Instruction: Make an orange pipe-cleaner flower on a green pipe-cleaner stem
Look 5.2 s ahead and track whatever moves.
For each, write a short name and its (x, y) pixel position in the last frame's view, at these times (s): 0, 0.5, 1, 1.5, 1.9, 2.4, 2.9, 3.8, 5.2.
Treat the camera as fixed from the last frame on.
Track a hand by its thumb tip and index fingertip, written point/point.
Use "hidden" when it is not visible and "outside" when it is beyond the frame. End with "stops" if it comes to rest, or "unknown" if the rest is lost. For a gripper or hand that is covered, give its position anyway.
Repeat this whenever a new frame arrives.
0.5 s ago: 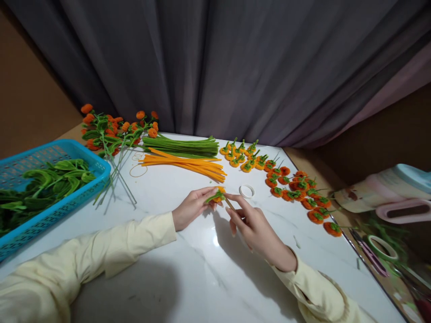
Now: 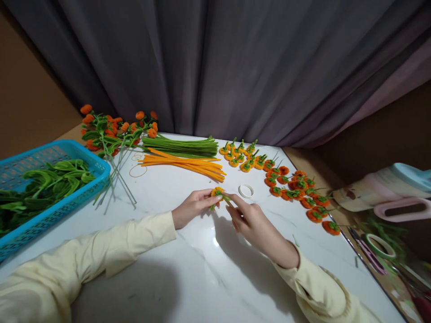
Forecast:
orange pipe-cleaner flower with green stem: (218, 195) (214, 192) (218, 203) (220, 208) (221, 209) (222, 210) (224, 210) (225, 209) (222, 217)
thin wooden stick: (234, 207) (242, 205) (248, 218) (249, 222) stops
left hand: (222, 197)/(223, 201) (217, 193)/(218, 195) (218, 199)/(225, 201) (220, 205)/(226, 207) (220, 205)/(224, 209) (222, 208)/(227, 209) (225, 208)/(226, 204) (225, 211)/(224, 207) (222, 207)/(223, 214)
right hand: (229, 208)/(219, 198) (241, 211)/(236, 205) (241, 219)/(229, 209) (234, 211)/(223, 204) (234, 211)/(222, 206) (235, 213)/(222, 207) (238, 216)/(226, 211) (232, 208)/(232, 213) (240, 215)/(229, 217)

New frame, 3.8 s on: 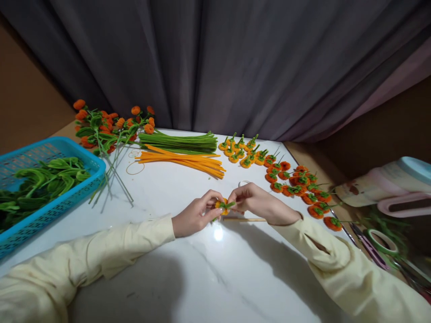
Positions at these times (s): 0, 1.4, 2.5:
orange pipe-cleaner flower with green stem: (224, 206) (221, 215) (227, 210)
left hand: (225, 209)/(223, 204) (221, 204)/(223, 211) (229, 206)/(234, 207)
right hand: (231, 205)/(231, 210) (240, 212)/(228, 215) (239, 208)/(231, 210)

